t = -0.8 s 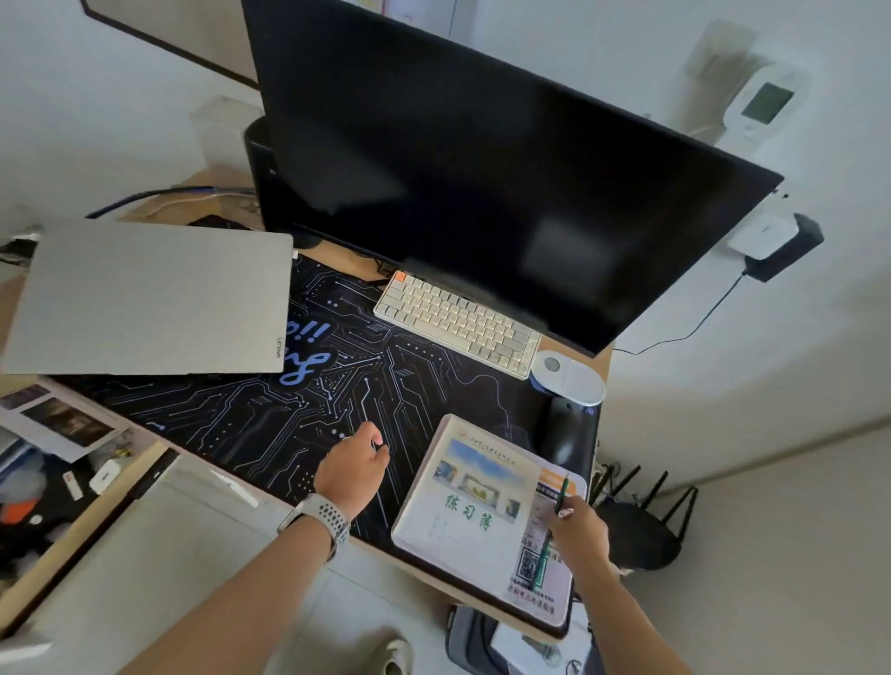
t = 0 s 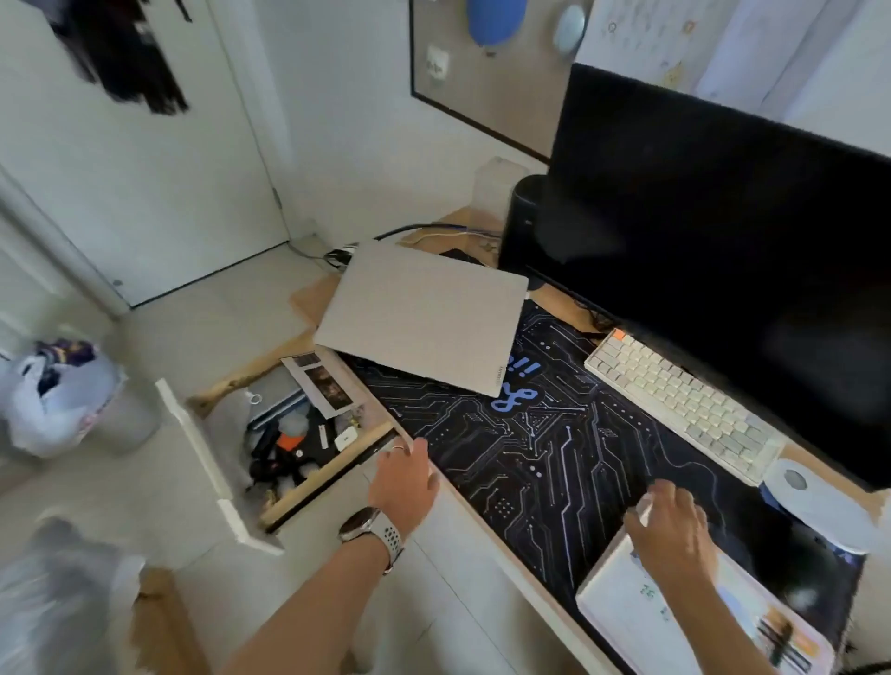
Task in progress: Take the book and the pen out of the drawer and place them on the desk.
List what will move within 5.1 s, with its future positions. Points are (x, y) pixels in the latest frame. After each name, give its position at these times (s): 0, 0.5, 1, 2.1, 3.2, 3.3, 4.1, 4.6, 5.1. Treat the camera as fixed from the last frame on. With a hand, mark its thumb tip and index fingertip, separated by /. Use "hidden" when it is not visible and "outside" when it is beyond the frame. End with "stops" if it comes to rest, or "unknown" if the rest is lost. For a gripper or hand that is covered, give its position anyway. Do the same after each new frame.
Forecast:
wooden drawer with white front: (278, 440) (278, 440) (278, 440) (286, 427) (301, 423) (306, 417) (337, 402) (327, 377) hidden
left hand: (435, 465)/(423, 441) (196, 470)/(195, 439) (170, 482)/(151, 434) (177, 454)/(201, 442) (178, 464)/(227, 431) (187, 453)/(237, 421) (263, 411)/(299, 383) (313, 389)/(337, 361) (325, 383)/(342, 363)
right hand: (628, 513)/(650, 495) (340, 455)/(355, 419) (206, 491)/(219, 446) (203, 485)/(215, 467) (189, 505)/(229, 471) (204, 499)/(243, 460) (281, 448)/(304, 419) (321, 411)/(348, 377) (321, 409)/(357, 381)

